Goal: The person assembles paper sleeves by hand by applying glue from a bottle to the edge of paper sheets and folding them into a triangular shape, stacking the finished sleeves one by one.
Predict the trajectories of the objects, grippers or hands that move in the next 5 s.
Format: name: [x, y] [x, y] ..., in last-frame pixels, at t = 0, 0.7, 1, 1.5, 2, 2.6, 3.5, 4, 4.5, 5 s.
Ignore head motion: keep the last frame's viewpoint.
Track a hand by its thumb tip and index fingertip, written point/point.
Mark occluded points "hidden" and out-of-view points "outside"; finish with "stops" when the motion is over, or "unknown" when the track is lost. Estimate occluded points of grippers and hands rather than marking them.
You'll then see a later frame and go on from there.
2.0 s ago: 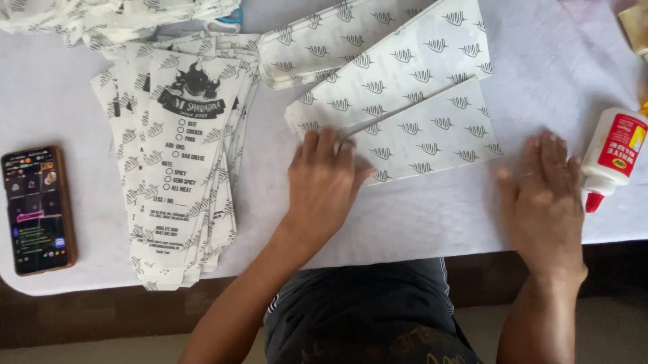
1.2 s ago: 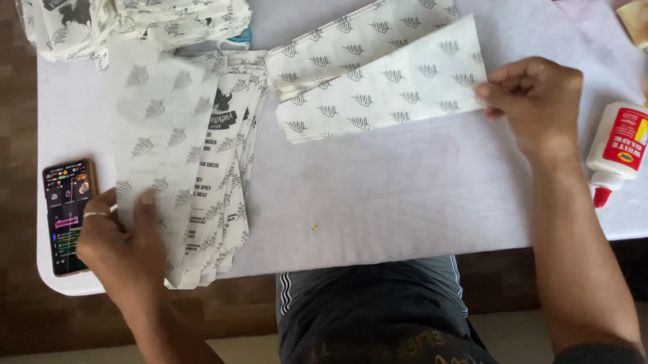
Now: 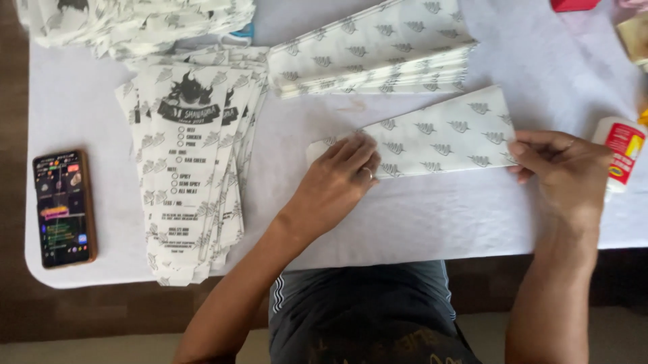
white glue bottle with red cap: [620, 150] [610, 156] [625, 145] [637, 152] [606, 159] [510, 153] [540, 152] [404, 159] [465, 152] [519, 174]
printed paper sleeve: [420, 140] [423, 136] [423, 133] [423, 130] [424, 130] [427, 129] [419, 129] [418, 120] [421, 122] [421, 138]
left hand: [374, 181]/[373, 157] [359, 163]/[373, 155] [358, 162]/[372, 156] [366, 163]/[366, 169] [356, 161]/[358, 167] [365, 134]/[361, 139] [366, 132]/[359, 134] [365, 123]/[362, 125] [373, 156]/[366, 162] [378, 159]/[377, 119]
right hand: [510, 142]/[519, 129] [584, 174]/[615, 172] [594, 174]/[609, 180] [609, 176]/[628, 154] [592, 183]/[616, 162] [496, 173]/[525, 172] [529, 171]/[561, 168] [401, 182]/[425, 166] [461, 172]/[477, 150] [530, 184]/[516, 154]

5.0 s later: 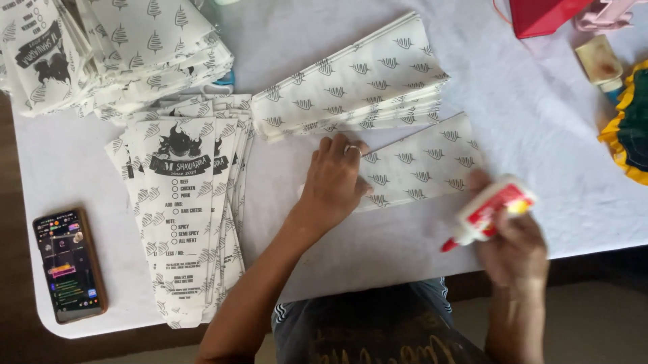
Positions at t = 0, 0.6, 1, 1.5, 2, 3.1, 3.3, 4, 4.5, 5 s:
white glue bottle with red cap: [490, 212] [538, 210] [538, 206] [593, 208] [487, 203] [527, 192] [459, 197] [404, 218] [536, 215] [554, 211]
printed paper sleeve: [403, 172] [266, 124] [178, 204] [174, 212] stops
printed paper sleeve: hidden [404, 173] [404, 173] [403, 172] [401, 171] [404, 171] [402, 167] [417, 168] [409, 172] [389, 133]
left hand: [366, 189]/[362, 153] [194, 186]/[195, 177] [209, 224]/[195, 217] [350, 203]/[361, 200] [352, 191]/[351, 200] [353, 185]/[352, 189] [351, 180]/[352, 185] [361, 214]/[360, 218] [360, 197]/[351, 176] [310, 192]/[305, 183]
right hand: [503, 212]/[489, 181] [555, 213]/[535, 185] [556, 209]/[537, 182] [615, 209]/[607, 185] [478, 211]/[510, 203] [523, 198]/[551, 199] [455, 205]/[482, 197] [404, 226]/[410, 202] [554, 216]/[546, 189] [581, 214]/[585, 191]

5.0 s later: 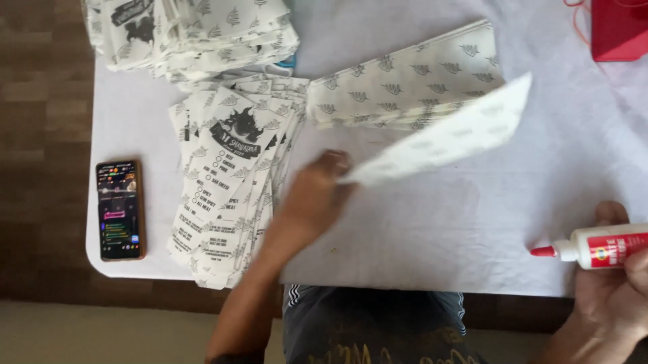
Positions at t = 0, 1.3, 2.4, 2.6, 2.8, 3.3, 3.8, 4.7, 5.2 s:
white glue bottle with red cap: [605, 247] [617, 244] [614, 243] [615, 243] [616, 242] [541, 181] [519, 176] [520, 169] [394, 183]
printed paper sleeve: [440, 136] [213, 167] stops
printed paper sleeve: [409, 79] [422, 73] [430, 147] [429, 148] [430, 147] [431, 149] [428, 146] [430, 147] [426, 138]
left hand: [351, 182]/[347, 172] [388, 112]/[389, 99] [390, 184]/[387, 184] [383, 180]/[390, 175] [375, 180]/[389, 173] [382, 165]/[380, 170] [380, 163]/[379, 168] [381, 160]/[382, 164] [381, 152]/[381, 156]
right hand: [637, 254]/[645, 231] [645, 250]/[633, 225] [647, 249]/[624, 221] [646, 248]/[626, 222] outside/[629, 219] [540, 190]/[568, 179] [511, 178]/[545, 179] [516, 171]/[546, 173] [389, 195]/[413, 178]

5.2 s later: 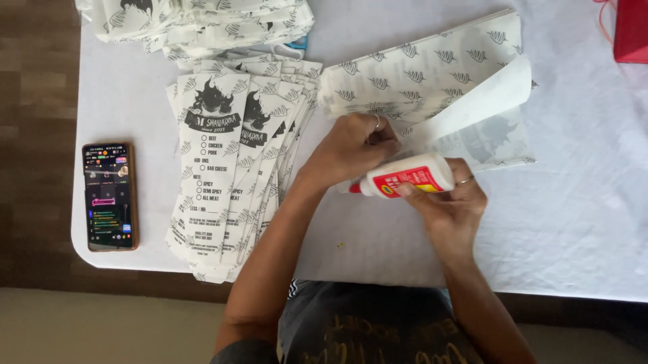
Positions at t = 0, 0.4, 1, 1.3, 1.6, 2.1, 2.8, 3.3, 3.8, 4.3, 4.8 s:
white glue bottle with red cap: [407, 177] [442, 209] [519, 205] [494, 194] [610, 205] [608, 204] [611, 202] [615, 202] [586, 205] [537, 202] [631, 214]
printed paper sleeve: [446, 131] [458, 133] [463, 139] [460, 141] [331, 99] [261, 148] stops
printed paper sleeve: [420, 66] [420, 66] [420, 66] [420, 66] [420, 66] [420, 66] [440, 61] [470, 121] [457, 164] stops
left hand: [396, 144]/[394, 148] [396, 170]/[394, 170] [394, 172]/[390, 133] [399, 173]/[390, 146] [244, 160]/[255, 160] [307, 153]/[268, 153] [401, 103]/[400, 86] [415, 155]/[409, 162] [405, 169]/[397, 174] [405, 164]/[396, 165] [404, 162]/[395, 161]
right hand: [402, 189]/[427, 173] [456, 198]/[442, 172] [548, 200]/[530, 177] [523, 188]/[496, 156] outside/[634, 177] [646, 201]/[621, 195] outside/[622, 177] outside/[638, 184] [581, 207]/[613, 202] [523, 206]/[570, 202] [631, 207]/[647, 236]

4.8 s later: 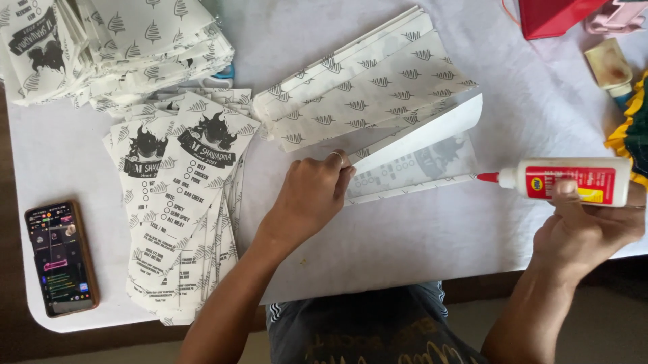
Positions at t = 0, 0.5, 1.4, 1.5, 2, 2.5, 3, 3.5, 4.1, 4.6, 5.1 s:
white glue bottle with red cap: [565, 181] [453, 180] [395, 221] [407, 221] [422, 226] [542, 191] [536, 192] [535, 191] [536, 190] [537, 189] [541, 188]
printed paper sleeve: [395, 162] [390, 155] [396, 162] [394, 163] [398, 164] [387, 171] [169, 191] [196, 197] [179, 208] stops
printed paper sleeve: [373, 97] [373, 97] [373, 97] [373, 97] [373, 97] [373, 97] [373, 97] [373, 97] [373, 91] [375, 89] [395, 158]
left hand: [349, 170]/[342, 170] [343, 162]/[336, 173] [345, 220]/[351, 212] [345, 218]/[354, 210] [363, 191]/[341, 157] [348, 191]/[344, 165] [159, 216]/[161, 201] [230, 178]/[220, 149] [335, 137]/[327, 118] [334, 123]/[332, 122] [341, 202]/[350, 196]
right hand: [563, 175]/[583, 199] [449, 187]/[478, 181] [406, 216]/[400, 184] [424, 217]/[414, 183] [449, 218]/[419, 183] [566, 190]/[545, 167] [564, 189]/[539, 166] [564, 188]/[540, 165] [566, 185]/[539, 163] [564, 187]/[538, 163] [571, 187]/[546, 163]

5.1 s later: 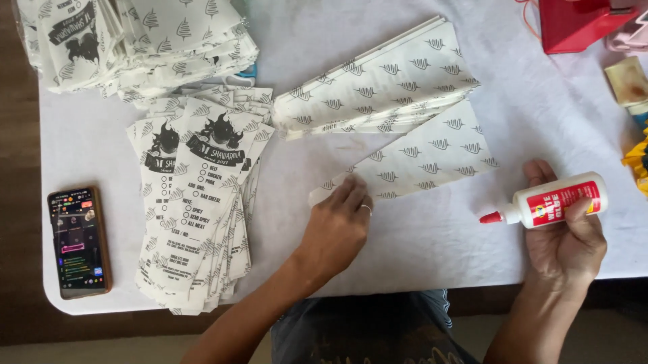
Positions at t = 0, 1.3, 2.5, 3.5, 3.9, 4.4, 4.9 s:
white glue bottle with red cap: [555, 200] [483, 190] [450, 189] [477, 219] [416, 235] [556, 192] [554, 193]
printed paper sleeve: [410, 162] [412, 164] [408, 160] [415, 164] [419, 164] [423, 158] [174, 203]
left hand: [353, 203]/[361, 198] [356, 191]/[356, 191] [353, 182]/[354, 186] [380, 219]/[383, 202] [385, 203]/[369, 161] [349, 184]/[352, 173] [201, 224]/[173, 202]
right hand: [586, 200]/[561, 176] [475, 193]/[507, 191] [447, 195]/[474, 186] [497, 211]/[472, 181] [437, 223]/[411, 191] [590, 185]/[576, 165] [585, 188]/[572, 165]

